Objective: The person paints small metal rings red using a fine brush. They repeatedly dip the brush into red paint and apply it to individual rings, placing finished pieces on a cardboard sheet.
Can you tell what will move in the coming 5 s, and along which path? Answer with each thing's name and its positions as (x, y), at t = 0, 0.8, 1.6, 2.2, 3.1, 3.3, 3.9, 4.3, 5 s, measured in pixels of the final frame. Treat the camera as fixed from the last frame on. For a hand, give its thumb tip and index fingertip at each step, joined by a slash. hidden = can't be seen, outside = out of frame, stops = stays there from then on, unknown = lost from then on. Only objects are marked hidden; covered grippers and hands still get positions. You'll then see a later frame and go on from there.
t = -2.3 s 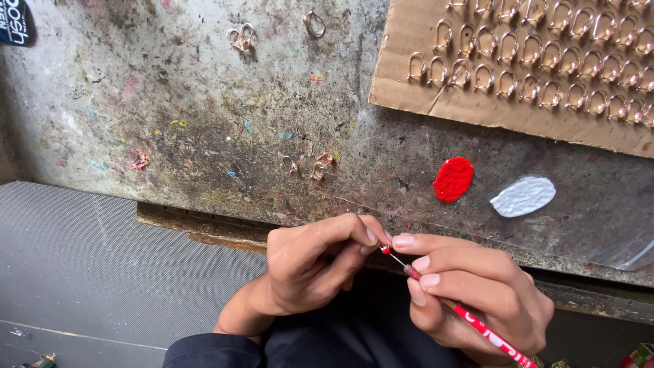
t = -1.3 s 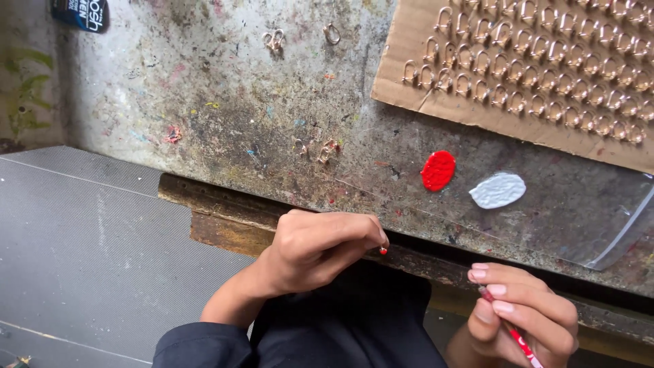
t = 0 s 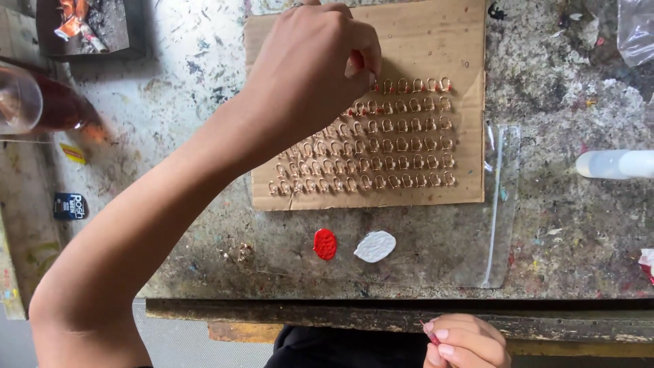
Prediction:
red fine brush: (433, 336) (446, 357) (444, 339) (374, 307) (356, 285) (354, 282) (346, 282) (345, 280) (344, 276)
small metal ring: (229, 254) (229, 254) (227, 257) hidden hidden (321, 316) (321, 309) stops
left hand: (351, 66)/(371, 77) (344, 68)/(346, 83) (204, 261)/(209, 262) (315, 334)/(317, 338) (306, 314)/(307, 314) (305, 312)/(302, 314) (302, 309)/(298, 306) (301, 303)/(297, 300) (299, 301)/(296, 296)
right hand: (431, 341)/(445, 348) (432, 343)/(444, 345) (437, 323)/(455, 334) (356, 286)/(365, 290) (339, 273)/(347, 274) (339, 272)/(345, 271) (331, 271)/(337, 271) stops

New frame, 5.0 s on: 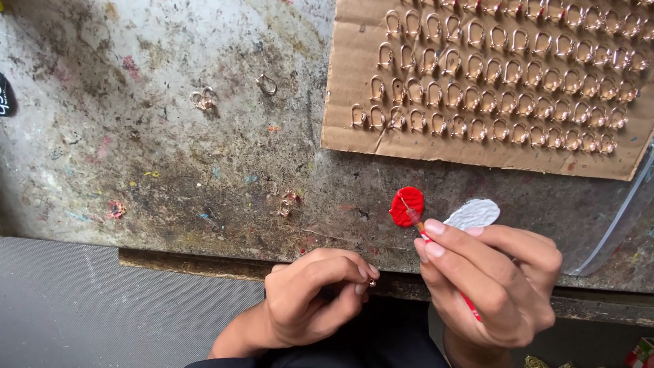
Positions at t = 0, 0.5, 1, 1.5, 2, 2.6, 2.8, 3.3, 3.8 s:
red fine brush: (442, 261) (477, 289) (444, 340) (436, 334) (432, 331) stops
right hand: (423, 251)/(431, 251) (460, 278)/(486, 284) (395, 313)/(412, 313) (389, 314)/(405, 308) stops

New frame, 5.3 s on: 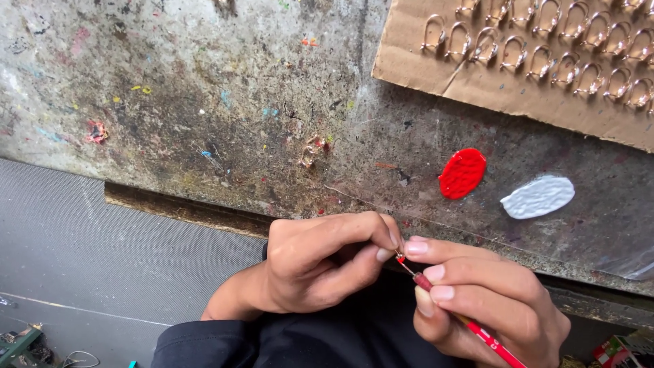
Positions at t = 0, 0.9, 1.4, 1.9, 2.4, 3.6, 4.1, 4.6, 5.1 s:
red fine brush: (468, 322) (467, 323) (467, 323) (467, 321) (504, 324) (475, 324) (473, 321) (468, 320) (467, 319)
right hand: (420, 294)/(445, 293) (418, 295)/(446, 295) (416, 293)/(442, 295) (416, 295)/(444, 295) (456, 276)/(498, 297) (422, 287)/(452, 291) stops

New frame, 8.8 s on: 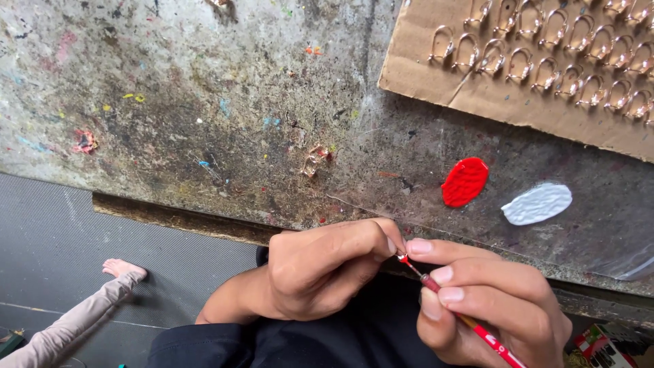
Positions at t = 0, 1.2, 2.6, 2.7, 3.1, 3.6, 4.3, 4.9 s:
red fine brush: (466, 320) (466, 325) outside outside outside (569, 360) stops
small metal ring: (402, 256) (399, 258) hidden hidden outside outside outside outside
left hand: (376, 259)/(381, 258) (375, 256)/(380, 253) (631, 173)/outside unknown
right hand: (425, 293)/(453, 292) (423, 297)/(450, 299) (559, 366)/outside (546, 357)/(568, 364) (546, 336)/(565, 352) (548, 331)/(566, 347) (550, 332)/(574, 350) (554, 337)/(575, 349)

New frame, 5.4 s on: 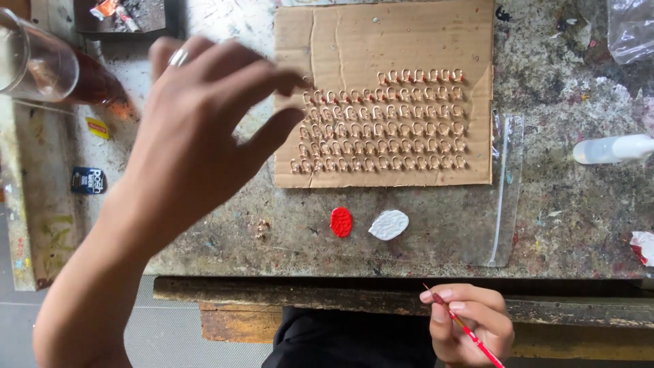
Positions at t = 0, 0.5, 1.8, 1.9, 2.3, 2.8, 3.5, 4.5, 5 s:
red fine brush: (462, 326) (464, 331) (381, 271) (383, 268) (382, 265) (379, 262) (396, 274) (356, 297) (353, 298)
small metal ring: (260, 234) (260, 234) hidden hidden hidden (329, 282) (325, 275) stops
left hand: (301, 112)/(301, 91) (252, 250)/(234, 224) (313, 300)/(324, 301) (319, 300)/(324, 299) (314, 283)/(313, 281) (314, 279)/(310, 275) (307, 271)/(304, 266) stops
right hand: (439, 304)/(458, 311) (440, 302)/(458, 309) (364, 251)/(372, 266) (366, 247)/(375, 263) (366, 244)/(373, 259) (366, 250)/(374, 259) (383, 264)/(410, 271) (331, 285)/(339, 283) (330, 287)/(338, 285)

